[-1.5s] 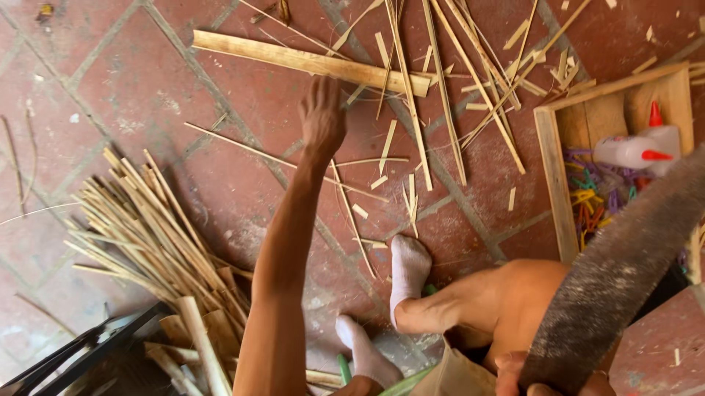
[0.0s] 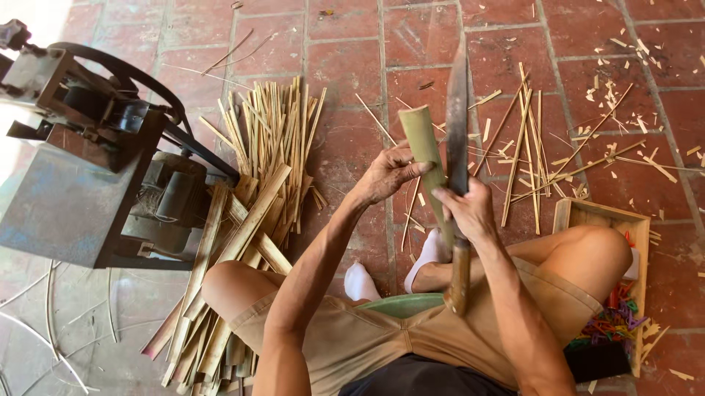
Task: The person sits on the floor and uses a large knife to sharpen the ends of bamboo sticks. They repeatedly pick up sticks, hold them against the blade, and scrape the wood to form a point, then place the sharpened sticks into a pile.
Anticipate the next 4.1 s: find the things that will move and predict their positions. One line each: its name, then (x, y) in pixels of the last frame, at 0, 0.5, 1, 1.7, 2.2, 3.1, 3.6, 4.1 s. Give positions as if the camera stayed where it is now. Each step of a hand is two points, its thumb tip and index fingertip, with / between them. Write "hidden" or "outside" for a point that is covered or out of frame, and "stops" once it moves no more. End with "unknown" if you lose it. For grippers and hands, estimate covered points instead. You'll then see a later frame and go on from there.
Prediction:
large knife with wooden handle: (458, 165) (548, 175) (567, 196) (509, 201) (501, 181) (340, 169) (328, 198) (352, 174)
wide flat bamboo strip: (430, 165) (525, 151) (516, 180) (467, 213) (424, 198) (388, 208) (366, 215) (374, 202)
left hand: (427, 166)/(437, 159) (404, 168)/(408, 167) (384, 198)/(388, 192) (414, 240)/(415, 229) (329, 259)/(325, 251) (376, 198)/(379, 184) (365, 209)/(373, 194) (386, 180)/(384, 169)
right hand: (437, 187)/(442, 185) (571, 135)/(576, 140) (598, 159)/(581, 157) (529, 166)/(516, 160) (510, 152)/(485, 150) (397, 220)/(395, 183) (397, 240)/(394, 195) (404, 206)/(408, 206)

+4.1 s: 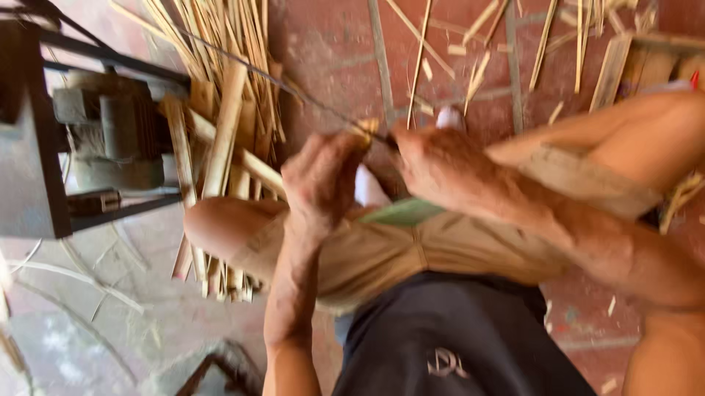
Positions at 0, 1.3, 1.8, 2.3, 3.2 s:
large knife with wooden handle: (328, 110) (372, 92) (346, 101) (311, 117) (336, 107)
wide flat bamboo strip: (367, 130) (391, 107) (368, 108) (368, 127) (365, 124)
left hand: (372, 130)/(365, 119) (383, 141)/(385, 128) (365, 129)/(357, 118) (363, 139)/(364, 128) (358, 129)/(358, 120)
right hand: (402, 151)/(408, 150) (402, 151)/(420, 151) (398, 165)/(411, 165) (394, 179)/(397, 161) (386, 157)/(399, 155)

